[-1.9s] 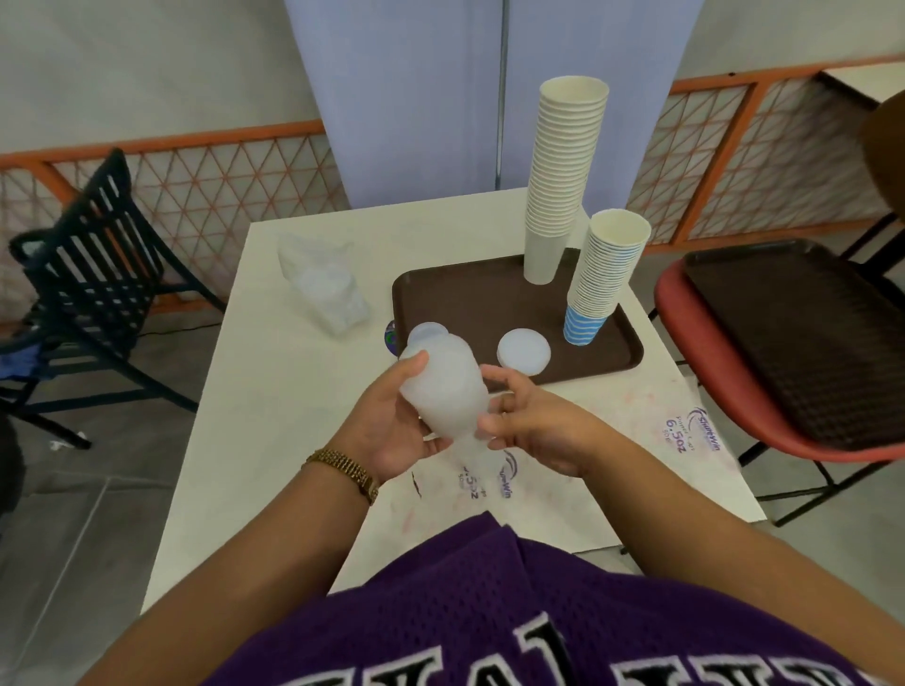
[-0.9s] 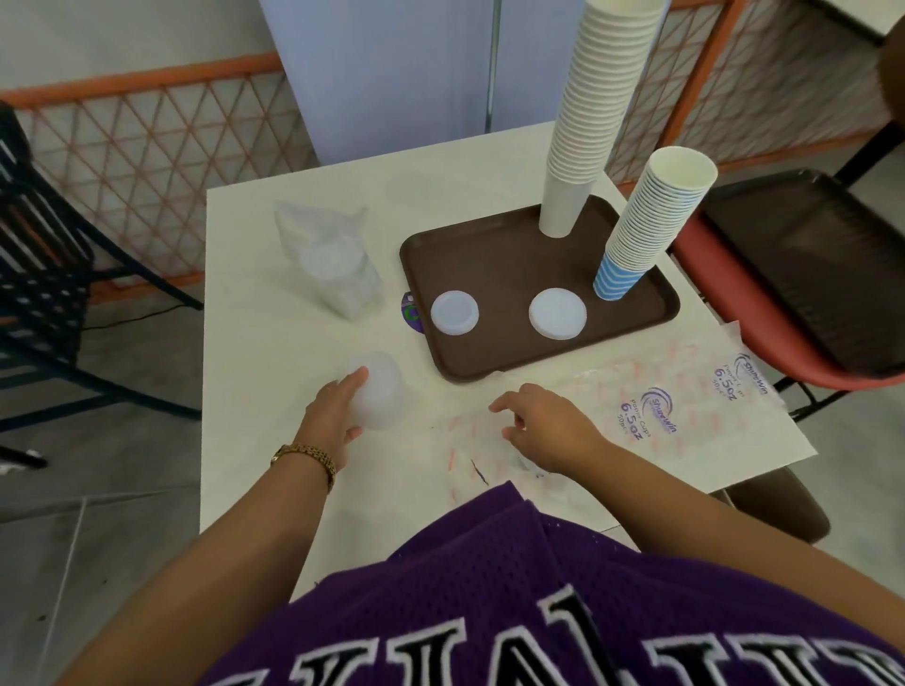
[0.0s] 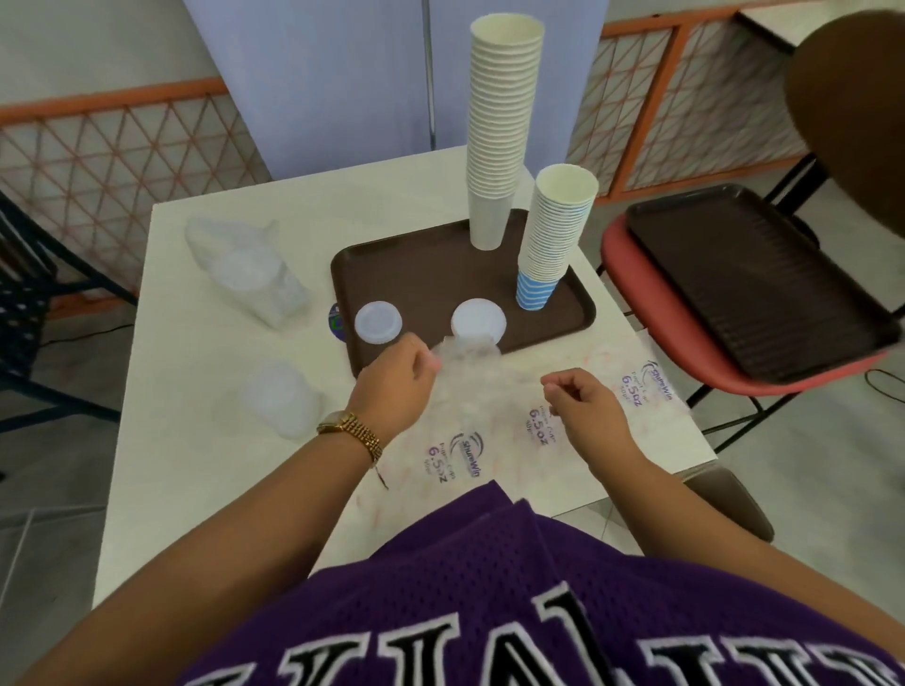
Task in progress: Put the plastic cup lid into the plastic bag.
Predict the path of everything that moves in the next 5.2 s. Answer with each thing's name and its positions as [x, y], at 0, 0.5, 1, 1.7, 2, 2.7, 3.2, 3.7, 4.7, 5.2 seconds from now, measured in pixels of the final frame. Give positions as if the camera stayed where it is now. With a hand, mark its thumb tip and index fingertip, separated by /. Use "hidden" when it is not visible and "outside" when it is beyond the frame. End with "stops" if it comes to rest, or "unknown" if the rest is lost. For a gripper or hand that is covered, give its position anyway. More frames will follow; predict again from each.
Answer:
empty clear plastic bag: [478, 379] [515, 341] [519, 386] [537, 368] [527, 372] [524, 363] [519, 395] [518, 396] [538, 421] [507, 431]
left hand: [432, 352]/[426, 367] [558, 367]/[530, 355] [470, 359]/[479, 367] [518, 348]/[522, 361] [521, 348]/[525, 362] [493, 356]/[491, 340] [552, 411]/[532, 371] [492, 432]/[469, 382] [548, 423]/[523, 388] [491, 434]/[458, 398]
right hand: [550, 382]/[542, 382] [571, 339]/[564, 342] [626, 338]/[621, 353] [670, 312]/[658, 336] [615, 382]/[618, 360] [643, 377]/[631, 322] [621, 365]/[607, 342] [609, 393]/[593, 349] [562, 411]/[547, 380] [570, 411]/[565, 368]

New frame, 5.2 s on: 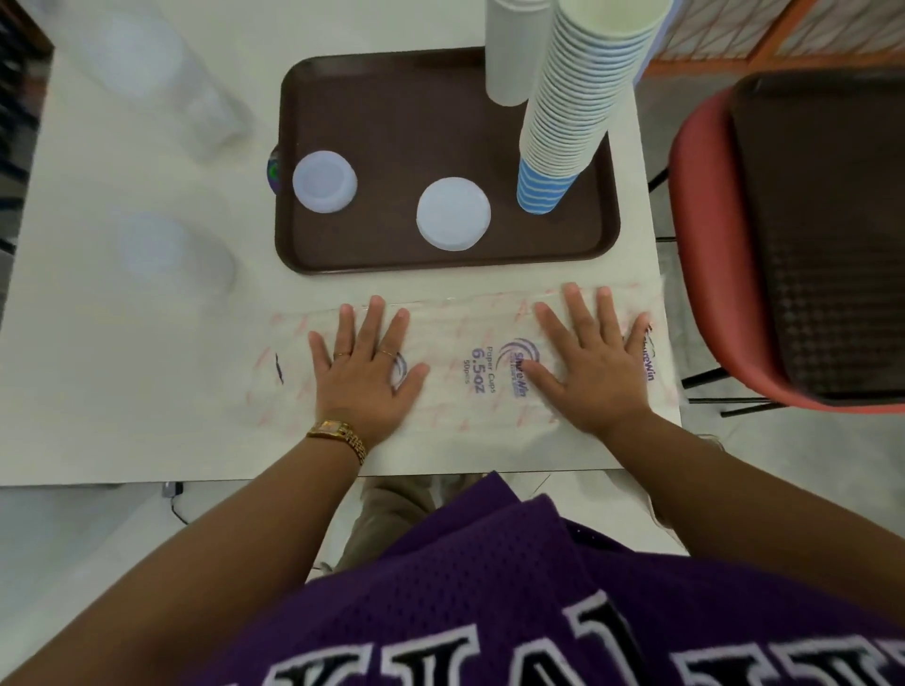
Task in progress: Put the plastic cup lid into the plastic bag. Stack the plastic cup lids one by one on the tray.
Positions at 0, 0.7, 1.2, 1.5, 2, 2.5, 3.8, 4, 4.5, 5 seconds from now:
stack of translucent plastic cup lids: [175, 256] [175, 256] [175, 256] [173, 253] [192, 256] [216, 254] [221, 251] [223, 251] [226, 251] [213, 246]
translucent plastic cup lid: hidden hidden hidden [135, 239] [142, 238] [304, 164] [281, 179] [281, 185] [278, 187] [200, 161]
left hand: [419, 362]/[397, 307] [314, 325]/[273, 260] [188, 295]/[105, 233] [201, 288]/[167, 227] [213, 287]/[189, 225] [218, 282]/[183, 214] [223, 275]/[190, 204] [223, 275]/[190, 205] [228, 279]/[192, 205] [224, 272]/[196, 210]
right hand: [528, 359]/[547, 303] [473, 319]/[470, 293] [186, 248]/[184, 189] [141, 273]/[127, 177] [167, 274]/[125, 187] [300, 154]/[314, 153] [294, 210]/[293, 153] [301, 221]/[295, 160] [299, 227]/[293, 168] [173, 254]/[181, 183]

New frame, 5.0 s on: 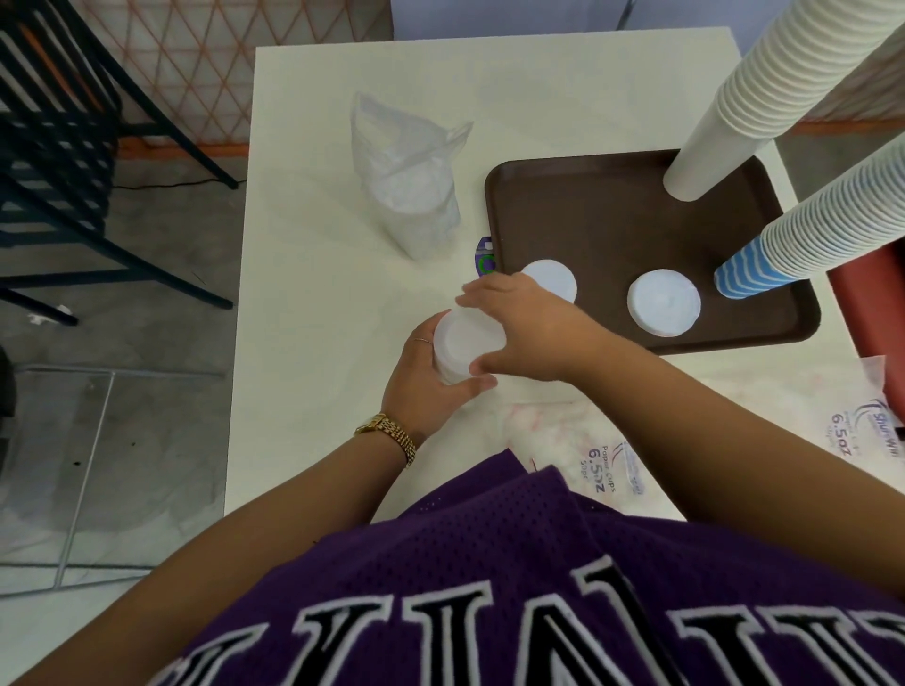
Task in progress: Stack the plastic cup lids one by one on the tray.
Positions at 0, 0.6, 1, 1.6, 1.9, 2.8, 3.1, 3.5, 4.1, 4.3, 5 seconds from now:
translucent plastic cup lid: [468, 341] [471, 341] [535, 257] [543, 290] [537, 288] [549, 282] [549, 282] [549, 282] hidden hidden hidden
translucent plastic cup lid: hidden hidden [469, 344] [469, 344] [469, 344] [469, 344] [468, 342] [464, 346] [544, 290] [546, 291] [535, 294]
right hand: [466, 365]/[455, 293] [470, 337]/[477, 300] [552, 265]/[546, 250] [536, 326]/[540, 260] [536, 322]/[518, 252] [482, 316]/[489, 294] [476, 335]/[487, 307] [477, 332]/[483, 309] [550, 315]/[549, 289] [537, 328]/[542, 289] [533, 326]/[507, 269]

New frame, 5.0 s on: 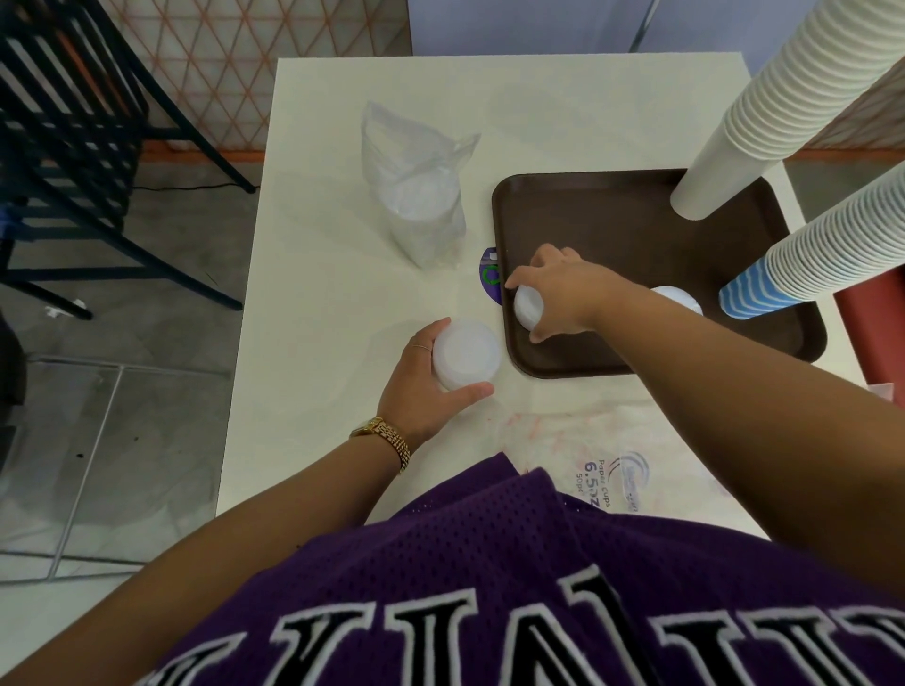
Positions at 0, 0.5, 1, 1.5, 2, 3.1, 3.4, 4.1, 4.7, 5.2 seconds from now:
translucent plastic cup lid: [467, 352] [467, 352] [466, 349] [464, 351] [548, 271] [534, 302] [542, 295] [542, 295] hidden hidden
translucent plastic cup lid: hidden hidden hidden hidden [465, 350] [465, 350] [465, 350] [465, 348] [522, 288] [549, 294]
right hand: [534, 337]/[510, 279] [509, 302]/[512, 249] [480, 345]/[492, 317] [475, 345]/[485, 316] [562, 282]/[553, 265] [532, 322]/[512, 280] [514, 316]/[512, 255] [468, 353]/[487, 321] [532, 297]/[527, 288] [542, 342]/[554, 293]

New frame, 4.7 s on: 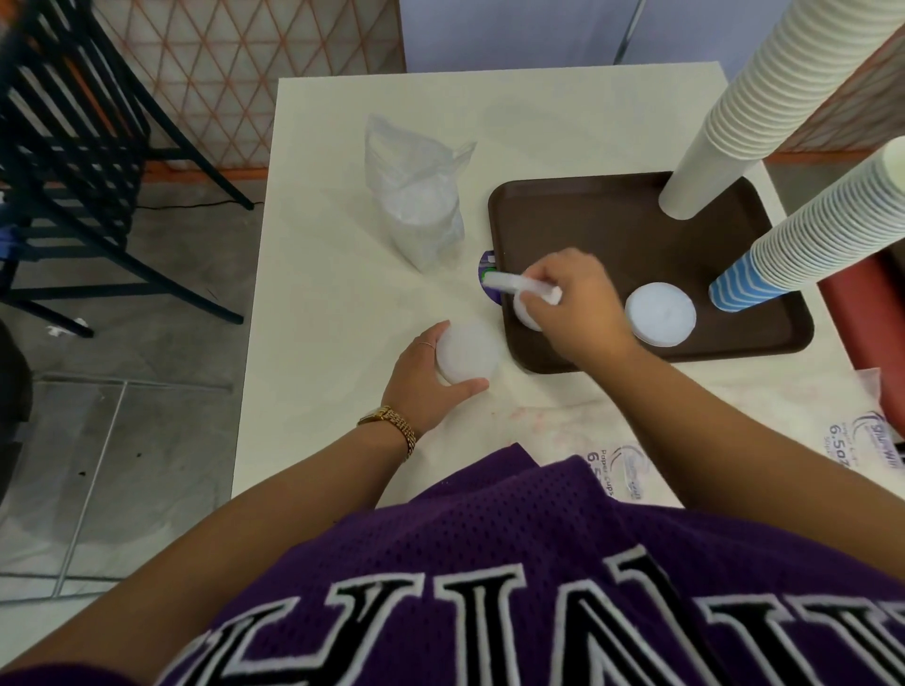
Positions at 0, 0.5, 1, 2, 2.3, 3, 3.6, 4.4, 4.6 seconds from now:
translucent plastic cup lid: [520, 286] [547, 291] [537, 295] [552, 285] [552, 285] [552, 285] hidden hidden hidden
translucent plastic cup lid: [467, 349] [467, 349] [467, 349] [467, 349] [468, 348] [468, 339] [550, 282] [536, 292] [544, 283]
right hand: [531, 293]/[526, 285] [541, 338]/[551, 291] [535, 326]/[518, 266] [489, 322]/[492, 310] [483, 347]/[493, 325] [482, 335]/[482, 306] [546, 320]/[557, 293] [532, 326]/[514, 269] [510, 296]/[513, 245]

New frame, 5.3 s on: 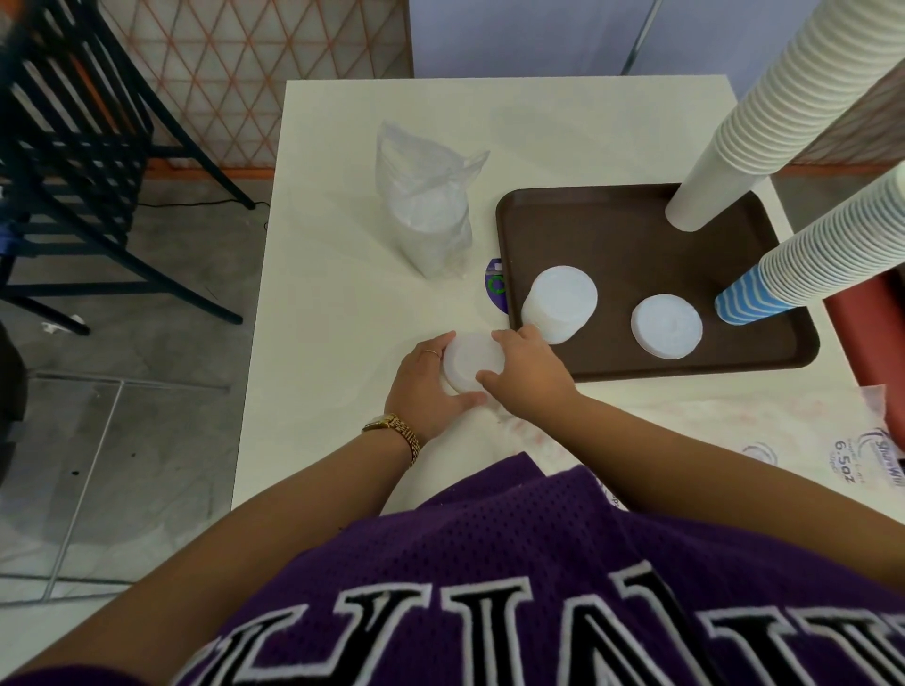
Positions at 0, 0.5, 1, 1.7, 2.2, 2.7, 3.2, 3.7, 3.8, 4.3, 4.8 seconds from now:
translucent plastic cup lid: [474, 359] [471, 359] [561, 263] [561, 291] [552, 296] [566, 293] [566, 293] [566, 293] [566, 293] [566, 293] hidden
translucent plastic cup lid: hidden hidden [474, 360] [474, 360] [474, 360] [475, 361] [474, 359] [471, 360] [471, 361] [564, 261] [567, 285]
right hand: [477, 370]/[493, 330] [477, 361]/[488, 331] [579, 284]/[573, 265] [547, 329]/[548, 249] [537, 332]/[532, 259] [481, 371]/[500, 343] [480, 363]/[494, 333] [485, 359]/[495, 338] [486, 357]/[493, 339] [587, 277]/[587, 267] [561, 310]/[578, 301]

